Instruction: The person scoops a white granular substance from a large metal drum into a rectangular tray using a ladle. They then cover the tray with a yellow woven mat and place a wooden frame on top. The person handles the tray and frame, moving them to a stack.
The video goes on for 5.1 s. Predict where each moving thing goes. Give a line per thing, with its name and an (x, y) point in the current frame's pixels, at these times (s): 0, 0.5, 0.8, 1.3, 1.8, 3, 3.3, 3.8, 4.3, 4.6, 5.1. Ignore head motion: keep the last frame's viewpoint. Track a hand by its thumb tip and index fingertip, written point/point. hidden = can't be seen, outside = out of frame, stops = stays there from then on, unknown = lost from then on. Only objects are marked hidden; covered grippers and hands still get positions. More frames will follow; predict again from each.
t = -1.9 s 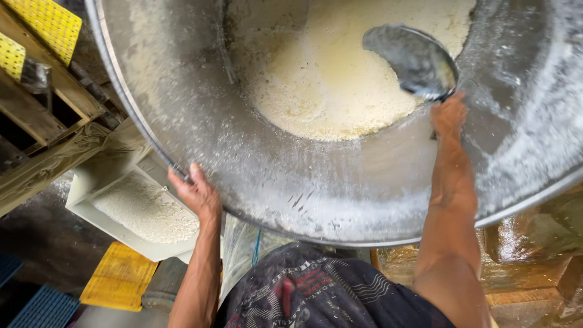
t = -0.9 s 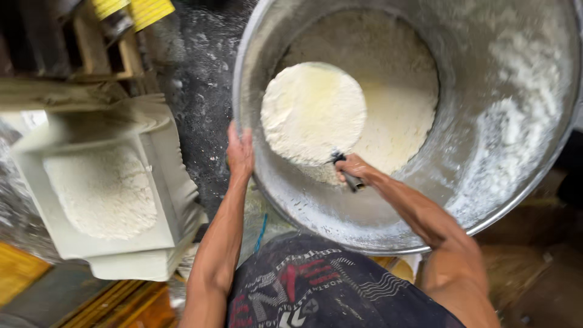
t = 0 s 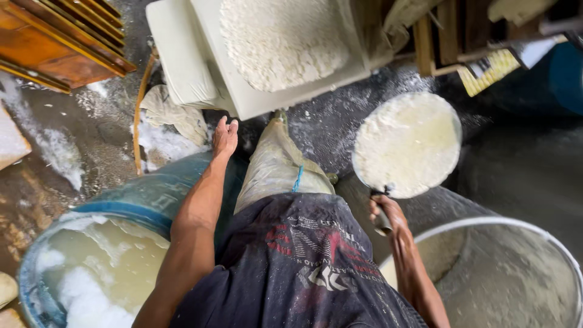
wide metal ladle: (406, 146) (300, 59) (318, 40) (516, 195) (395, 309) (477, 256) (506, 238) (370, 101) (299, 46) (444, 31) (462, 289)
left hand: (239, 113)/(224, 107) (204, 111)/(193, 110) (215, 114)/(201, 110) (391, 163)/(390, 146) (426, 194)/(414, 185) (428, 207)/(424, 194) (347, 168)/(345, 156) (241, 122)/(234, 120) (231, 123)/(222, 119) (326, 123)/(323, 108) (434, 202)/(427, 190)
right hand: (374, 196)/(374, 203) (285, 101)/(282, 107) (316, 68)/(321, 76) (472, 229)/(482, 238) (371, 304)/(365, 313) (426, 273)/(423, 273) (455, 270)/(448, 280) (348, 156)/(347, 164) (302, 80)/(298, 93) (443, 85)/(437, 92) (420, 277)/(423, 280)

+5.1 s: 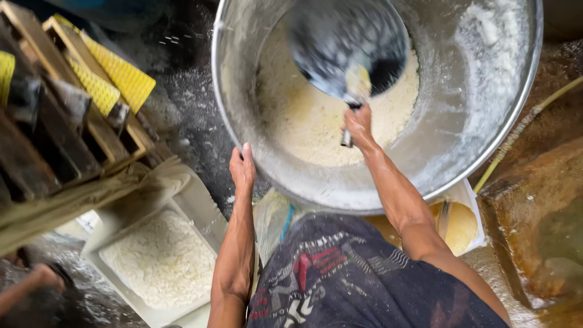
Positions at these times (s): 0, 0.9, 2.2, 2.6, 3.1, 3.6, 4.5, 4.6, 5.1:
wide metal ladle: (349, 47) (331, 44) (224, 120) (179, 232) (164, 262) (116, 147) (371, 95) (356, 98) (306, 93)
left hand: (245, 141)/(241, 141) (226, 187)/(222, 195) (225, 265)/(224, 266) (227, 301)/(231, 302) (227, 306)/(231, 306) (210, 205)/(207, 194) (230, 178)/(226, 183) (228, 184)/(224, 190) (237, 169)/(232, 171)
right hand: (345, 106)/(350, 96) (330, 82)/(331, 84) (288, 141)/(291, 144) (221, 241)/(226, 244) (188, 263)/(195, 258) (179, 143)/(177, 133) (364, 125)/(366, 125) (349, 130)/(351, 131) (313, 132)/(315, 136)

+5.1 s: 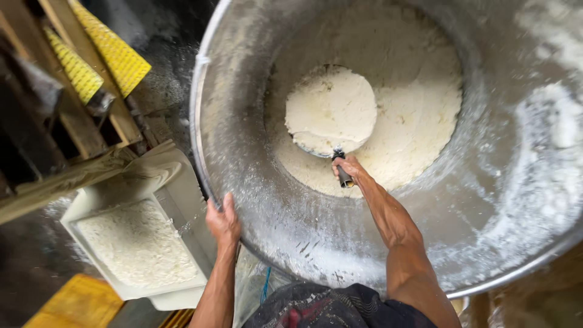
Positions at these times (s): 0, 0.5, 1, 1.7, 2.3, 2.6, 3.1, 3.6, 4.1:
wide metal ladle: (331, 111) (288, 80) (172, 167) (145, 259) (83, 138) (365, 92) (404, 156) (410, 91) (377, 23)
left hand: (228, 196)/(222, 194) (211, 218)/(223, 212) (196, 301)/(211, 293) (192, 320)/(202, 314) (181, 224)/(175, 208) (231, 179)/(223, 166) (206, 192)/(199, 195) (196, 210)/(169, 215) (228, 182)/(221, 182)
right hand: (328, 160)/(329, 165) (340, 147)/(346, 161) (237, 199)/(239, 202) (173, 262)/(175, 264) (152, 173)/(139, 165) (328, 146)/(335, 146) (367, 142)/(369, 144) (375, 112)/(373, 115) (371, 96)/(371, 103)

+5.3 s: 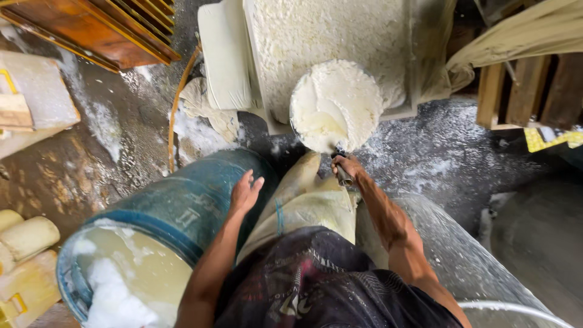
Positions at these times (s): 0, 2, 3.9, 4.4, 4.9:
cream cheesecloth liner: (314, 55) (314, 55) (401, 13) (401, 35) (336, 16)
left hand: (267, 173)/(253, 161) (296, 167)/(285, 154) (487, 155)/(486, 162) unknown

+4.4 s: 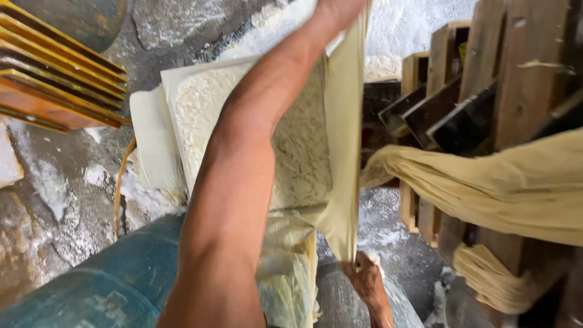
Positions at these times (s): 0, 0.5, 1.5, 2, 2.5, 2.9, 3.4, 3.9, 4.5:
cream cheesecloth liner: (291, 146) (213, 138) (167, 143) (142, 149) (198, 127) (208, 138) (242, 137) (248, 146) (248, 146)
right hand: (342, 262)/(349, 259) (247, 264)/(242, 266) (117, 173)/(137, 159) (92, 139)/(104, 122) outside (267, 191)/(272, 195) (323, 229)/(323, 231) (392, 260)/(387, 261) outside

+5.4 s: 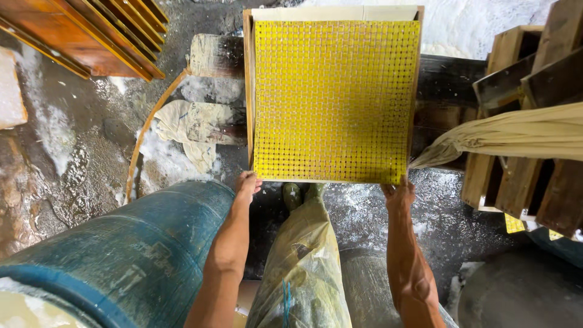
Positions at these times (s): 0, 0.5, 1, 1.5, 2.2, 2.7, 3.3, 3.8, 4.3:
cream cheesecloth liner: (335, 14) (335, 14) (330, 184) (327, 184) (358, 193) (329, 191) (320, 146) (325, 116) (333, 103)
yellow woven mat: (334, 102) (327, 126) stops
left hand: (261, 161)/(262, 162) (254, 153)/(242, 154) (259, 152)/(262, 157) (275, 179)/(278, 179) (286, 195)/(287, 194) (297, 189)/(296, 193) (265, 116)/(278, 126) (325, 136)/(325, 138) outside
right hand: (404, 162)/(400, 163) (404, 148)/(418, 146) (393, 172)/(389, 175) (386, 176)/(382, 179) (358, 203)/(356, 206) (330, 199)/(337, 207) (407, 127)/(390, 124) (338, 120)/(340, 125) outside

